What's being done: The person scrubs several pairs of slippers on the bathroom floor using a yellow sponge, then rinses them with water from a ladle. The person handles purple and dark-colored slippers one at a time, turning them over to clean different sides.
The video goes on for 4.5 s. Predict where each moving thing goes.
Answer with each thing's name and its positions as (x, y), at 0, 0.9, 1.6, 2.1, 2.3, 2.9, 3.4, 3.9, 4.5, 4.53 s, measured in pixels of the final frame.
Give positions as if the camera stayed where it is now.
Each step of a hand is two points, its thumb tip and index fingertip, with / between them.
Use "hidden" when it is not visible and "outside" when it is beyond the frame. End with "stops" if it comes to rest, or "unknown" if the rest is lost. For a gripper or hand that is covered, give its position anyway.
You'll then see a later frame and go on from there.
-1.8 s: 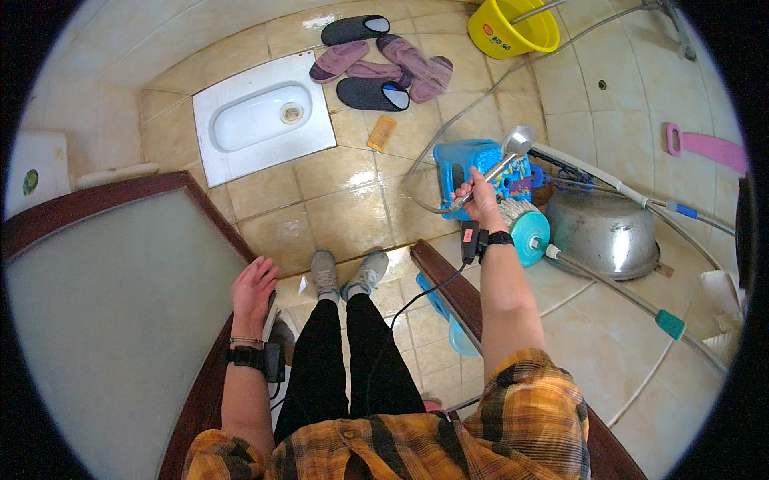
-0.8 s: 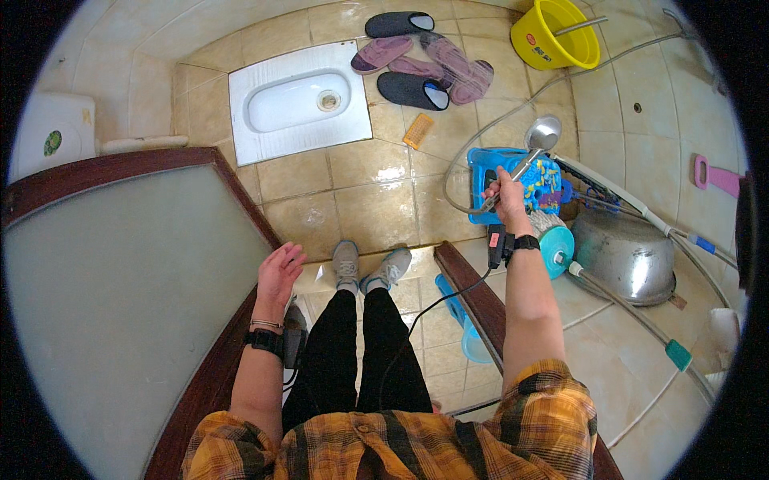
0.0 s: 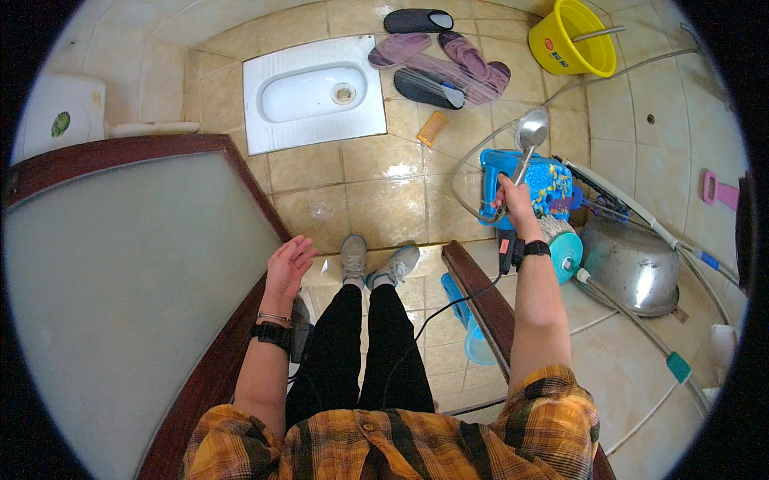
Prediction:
silver handheld shower head: (526, 152) (520, 169) (541, 206) (528, 217) (519, 205) (537, 224) (557, 227) (559, 226) (552, 214) (551, 213)
left hand: (293, 242)/(301, 237) (290, 240)/(298, 235) (286, 243)/(295, 237) (272, 243)/(281, 237) (267, 245)/(277, 237) (279, 304)/(285, 291) (273, 326)/(277, 312) (278, 334)/(281, 319) stops
right hand: (499, 175)/(501, 188) (498, 195)/(499, 209) (504, 210)/(499, 223) (493, 217)/(483, 232) (489, 206)/(477, 222) (513, 208)/(496, 216) (536, 207)/(516, 212) (540, 208)/(520, 215) (534, 198)/(515, 209) (532, 197)/(513, 208)

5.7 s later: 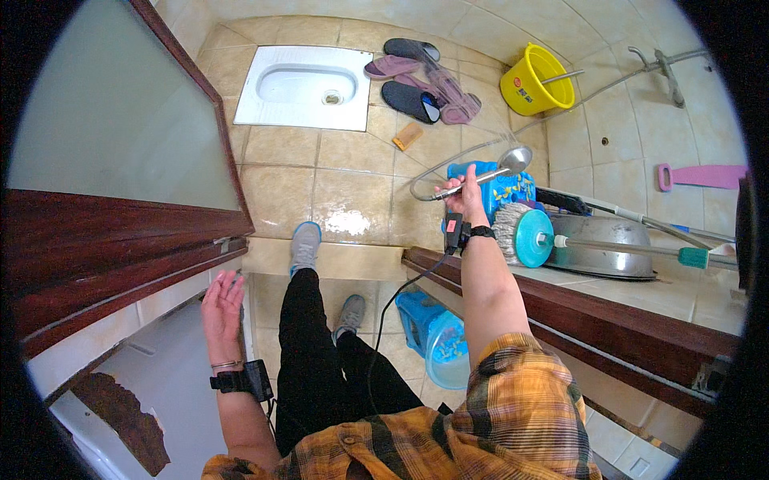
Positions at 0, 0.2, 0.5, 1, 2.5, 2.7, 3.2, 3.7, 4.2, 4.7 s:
silver handheld shower head: (499, 169) (499, 179) (479, 212) (437, 240) (323, 223) (312, 238) (314, 216) (302, 186) (290, 129) (352, 120)
left hand: (216, 282)/(223, 272) (215, 284)/(223, 273) (212, 296)/(220, 285) (221, 324)/(227, 314) (232, 342)/(238, 331) (235, 342)/(241, 331) (234, 335)/(239, 323) (221, 275)/(230, 261) (228, 173)/(240, 168) (275, 162)/(285, 158)
right hand: (475, 165)/(462, 179) (471, 175)/(458, 190) (444, 207)/(439, 215) (405, 239)/(404, 245) (350, 238)/(359, 235) (345, 237)/(350, 233) (348, 213)/(355, 209) (340, 175)/(346, 170) (335, 116)/(338, 119) (390, 132)/(400, 132)

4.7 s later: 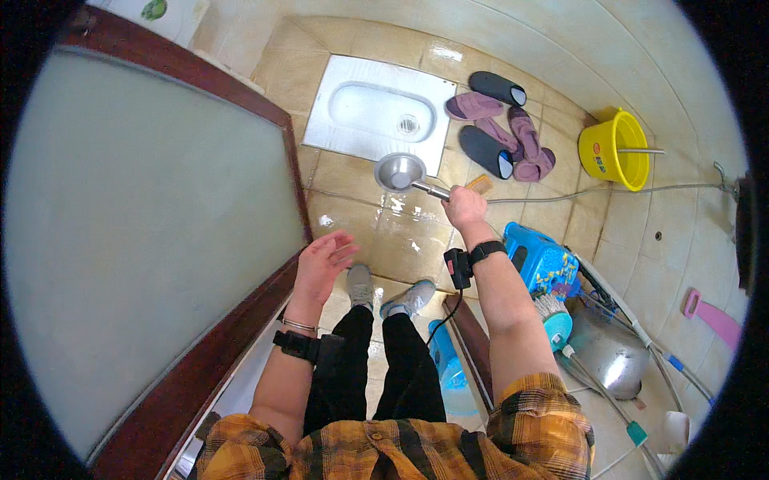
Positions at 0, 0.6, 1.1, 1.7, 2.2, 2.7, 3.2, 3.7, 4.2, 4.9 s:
silver handheld shower head: (412, 181) (464, 177) (435, 144) (429, 136) (431, 120) (409, 108) (391, 93) (399, 125) (387, 126) (402, 129)
dark gray slipper with blue insole: (485, 151) (485, 151) (485, 151) (485, 151) (485, 151) (485, 151) (485, 151) (485, 151) (474, 133) (438, 126)
left hand: (333, 240)/(343, 232) (349, 208)/(358, 204) (377, 160)/(383, 161) (398, 122)/(405, 123) (406, 101)/(416, 99) (419, 124)/(423, 124) (401, 107)/(399, 114) (405, 142)/(401, 145) (393, 141)/(389, 144) (405, 147)/(401, 150)
right hand: (445, 203)/(455, 202) (486, 208)/(494, 210) (448, 175)/(457, 182) (434, 164)/(442, 170) (441, 150)/(449, 156) (419, 134)/(427, 137) (411, 114)/(408, 117) (408, 101)/(403, 101) (476, 128)/(491, 133) (438, 131)/(438, 130)

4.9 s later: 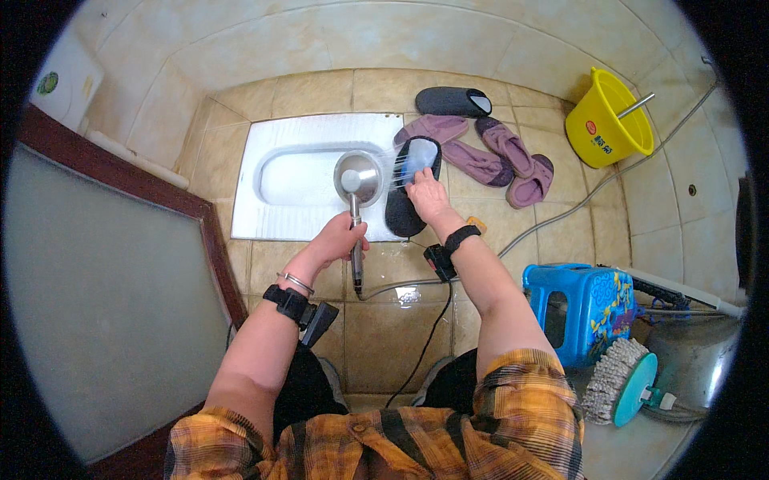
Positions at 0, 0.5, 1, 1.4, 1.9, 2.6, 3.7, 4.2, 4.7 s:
silver handheld shower head: (356, 199) (369, 200) (370, 204) (371, 205) (370, 206) (369, 210) (371, 210) (341, 202) (332, 201)
dark gray slipper with blue insole: (411, 185) (419, 177) (413, 177) (411, 177) (414, 180) (414, 179) (426, 181) (418, 174) (440, 129)
left hand: (366, 225)/(362, 232) (377, 224)/(371, 231) (376, 226)/(371, 232) (376, 228)/(371, 235) (377, 229)/(373, 238) (377, 233)/(371, 239) (376, 232)/(372, 238) (352, 222)/(350, 227) (343, 220)/(339, 225)
right hand: (412, 191)/(413, 190) (412, 204)/(415, 202) (410, 212)/(411, 208) (407, 211)/(407, 207) (410, 215)/(408, 206) (409, 213)/(407, 206) (420, 200)/(419, 197) (445, 171)/(442, 176) (459, 142)/(443, 134)

